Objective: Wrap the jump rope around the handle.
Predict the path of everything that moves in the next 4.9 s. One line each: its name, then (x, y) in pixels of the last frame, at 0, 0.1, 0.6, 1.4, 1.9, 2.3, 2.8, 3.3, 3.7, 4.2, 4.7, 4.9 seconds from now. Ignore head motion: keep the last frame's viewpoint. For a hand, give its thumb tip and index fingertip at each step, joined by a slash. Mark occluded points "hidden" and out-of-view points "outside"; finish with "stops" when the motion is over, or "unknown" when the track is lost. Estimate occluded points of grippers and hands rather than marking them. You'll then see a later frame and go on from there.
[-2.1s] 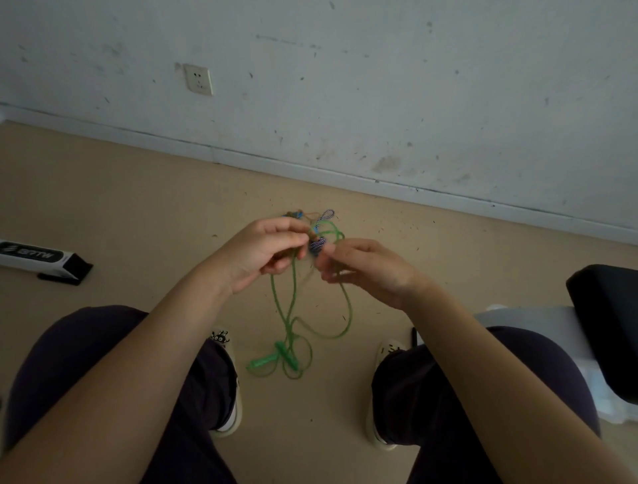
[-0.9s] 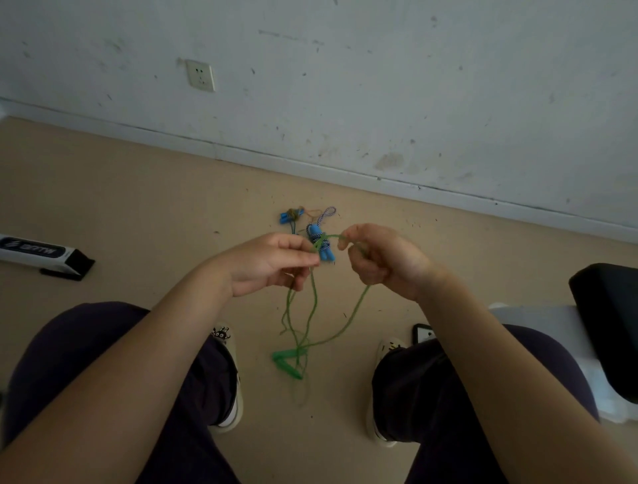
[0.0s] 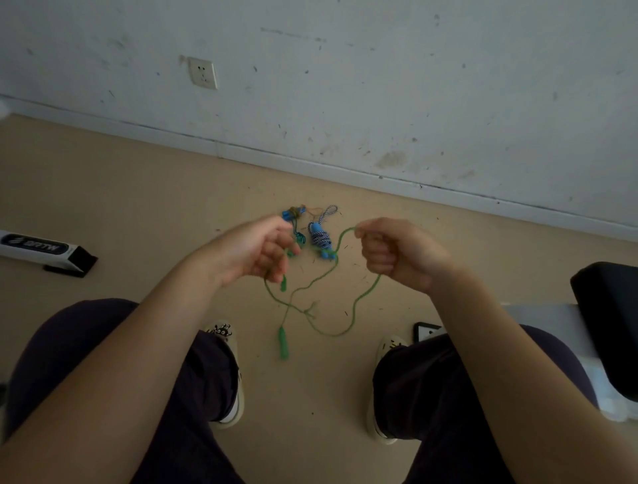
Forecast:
green jump rope: (304, 304) (312, 300) (325, 309) (305, 319) (309, 316) (313, 316) (299, 288) (303, 321) (302, 317) (315, 307) (307, 286) (323, 292)
left hand: (288, 228)/(297, 257) (306, 239)/(309, 269) (298, 220)/(308, 236) (319, 252)/(308, 263) (301, 259)/(290, 274) (299, 262)/(297, 268) (289, 229)/(288, 236) (317, 254)/(310, 268) (325, 256)/(319, 265) (318, 248)/(319, 258) (295, 226)/(291, 231) (302, 232)/(300, 241)
right hand: (355, 227)/(360, 239) (348, 230)/(335, 242) (340, 254)/(329, 267) (329, 255)/(332, 263) (348, 259)/(347, 259) (337, 273)/(337, 282) (383, 225)/(374, 228) (334, 253)/(330, 262) (325, 260)/(329, 265) (330, 263)/(332, 261) (375, 216)/(370, 227) (344, 250)/(340, 248)

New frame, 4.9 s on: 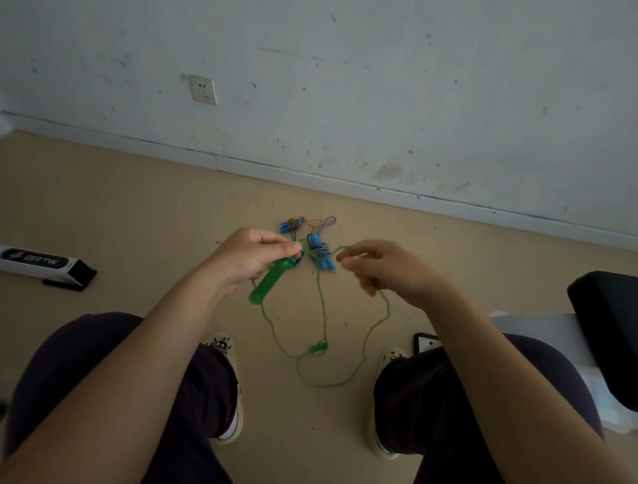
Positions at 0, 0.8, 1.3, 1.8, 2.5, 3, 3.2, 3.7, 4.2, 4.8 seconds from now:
green jump rope: (322, 304) (297, 288) (303, 290) (319, 309) (320, 309) (322, 328) (320, 334) (319, 323) (304, 307) (313, 296)
left hand: (301, 245)/(299, 254) (321, 257)/(321, 276) (328, 263)/(319, 265) (313, 259)/(307, 256) (288, 239)/(290, 239) (285, 231)/(286, 228) (307, 247)/(313, 239) (329, 243)/(331, 235) (315, 254)/(310, 276) (323, 261)/(324, 277)
right hand: (342, 263)/(338, 261) (321, 272)/(325, 279) (326, 262)/(330, 280) (324, 265)/(328, 281) (332, 272)/(332, 275) (342, 281)/(340, 271) (334, 274)/(336, 278) (329, 248)/(328, 261) (350, 243)/(366, 228) (341, 248)/(334, 247)

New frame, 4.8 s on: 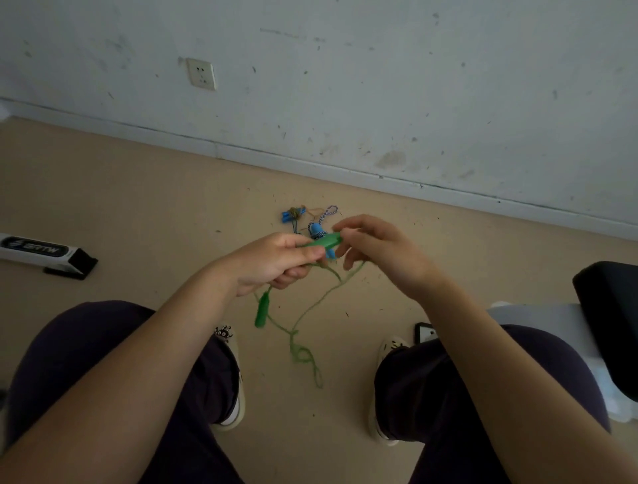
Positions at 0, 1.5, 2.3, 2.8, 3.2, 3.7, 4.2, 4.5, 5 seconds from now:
green jump rope: (314, 284) (312, 267) (327, 271) (313, 245) (325, 253) (308, 240) (332, 280) (302, 238) (285, 204)
left hand: (325, 249)/(325, 265) (321, 255)/(325, 254) (344, 268)/(332, 258) (338, 248)/(323, 260) (338, 272)/(327, 278) (321, 261)/(310, 258) (345, 281)/(325, 294) (306, 233)/(301, 246) (290, 201)/(295, 223)
right hand: (343, 236)/(336, 235) (330, 252)/(336, 234) (341, 233)/(338, 239) (360, 220)/(357, 220) (347, 222)/(349, 235) (336, 268)/(341, 267) (331, 251)/(338, 234) (369, 219)/(378, 211) (360, 220)/(360, 220)

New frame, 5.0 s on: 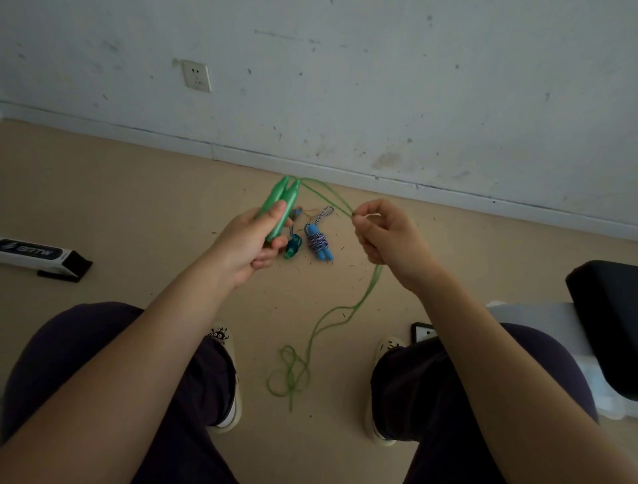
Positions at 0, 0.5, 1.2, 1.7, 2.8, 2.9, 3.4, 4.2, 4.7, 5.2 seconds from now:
green jump rope: (280, 205) (331, 285) (297, 201) (300, 222) (315, 210) (303, 204) (301, 232) (331, 251) (290, 212) (338, 262)
left hand: (285, 202)/(290, 224) (344, 287)/(331, 288) (292, 207)/(293, 210) (302, 226)/(288, 230) (309, 218)/(301, 225) (299, 210)/(291, 220) (301, 232)/(296, 235) (326, 248)/(329, 249) (285, 212)/(284, 226) (331, 259)/(333, 265)
right hand: (355, 220)/(354, 221) (316, 270)/(323, 260) (325, 243)/(316, 248) (318, 260)/(325, 269) (325, 234)/(315, 235) (321, 248)/(311, 244) (323, 237)/(324, 244) (334, 225)/(330, 241) (311, 254)/(316, 267) (340, 226)/(341, 244)

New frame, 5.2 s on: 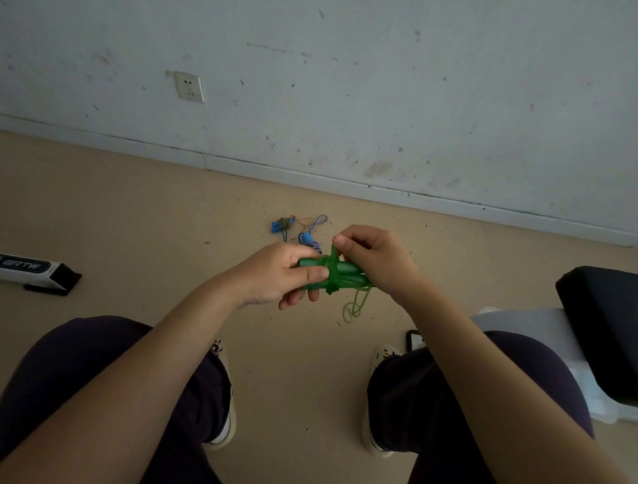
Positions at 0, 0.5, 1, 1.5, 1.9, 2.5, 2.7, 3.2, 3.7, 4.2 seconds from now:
green jump rope: (332, 273) (328, 260) (320, 262) (287, 218) (325, 282) (323, 263) (299, 218) (322, 282) (334, 284) (306, 210)
left hand: (326, 271)/(327, 277) (320, 258)/(326, 261) (325, 262)/(316, 279) (289, 220)/(281, 241) (330, 286)/(313, 296) (322, 263)/(321, 270) (299, 219)/(296, 238) (324, 285)/(309, 293) (336, 289)/(327, 295) (302, 217)/(302, 230)
right hand: (333, 238)/(335, 255) (331, 242)/(327, 252) (326, 249)/(324, 250) (317, 253)/(319, 262) (319, 258)/(324, 263) (337, 223)/(316, 257) (328, 233)/(324, 248) (331, 235)/(341, 254) (328, 247)/(342, 261) (322, 245)/(320, 250)

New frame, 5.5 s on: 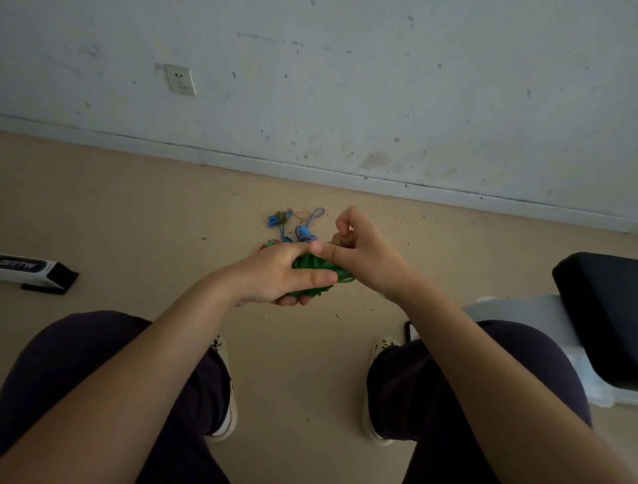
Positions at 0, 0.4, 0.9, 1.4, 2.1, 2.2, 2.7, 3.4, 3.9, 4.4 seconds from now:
green jump rope: (316, 270) (302, 227) (272, 214) (302, 234) (297, 230) (297, 230) (300, 230) (306, 236) stops
left hand: (338, 273)/(336, 265) (320, 225)/(317, 205) (292, 215)/(277, 215) (322, 239)/(310, 233) (318, 228)/(311, 238) (316, 226)/(311, 238) (320, 225)/(320, 233) (330, 240)/(317, 235) (332, 242)/(320, 231) (327, 234)/(319, 228)
right hand: (311, 246)/(340, 239) (332, 217)/(315, 242) (320, 230)/(343, 257) (336, 220)/(333, 220) (337, 222)/(332, 213) (339, 219)/(342, 211) (331, 222)/(338, 213) (337, 221)/(346, 223) (329, 228)/(343, 228) (327, 229)/(332, 228)

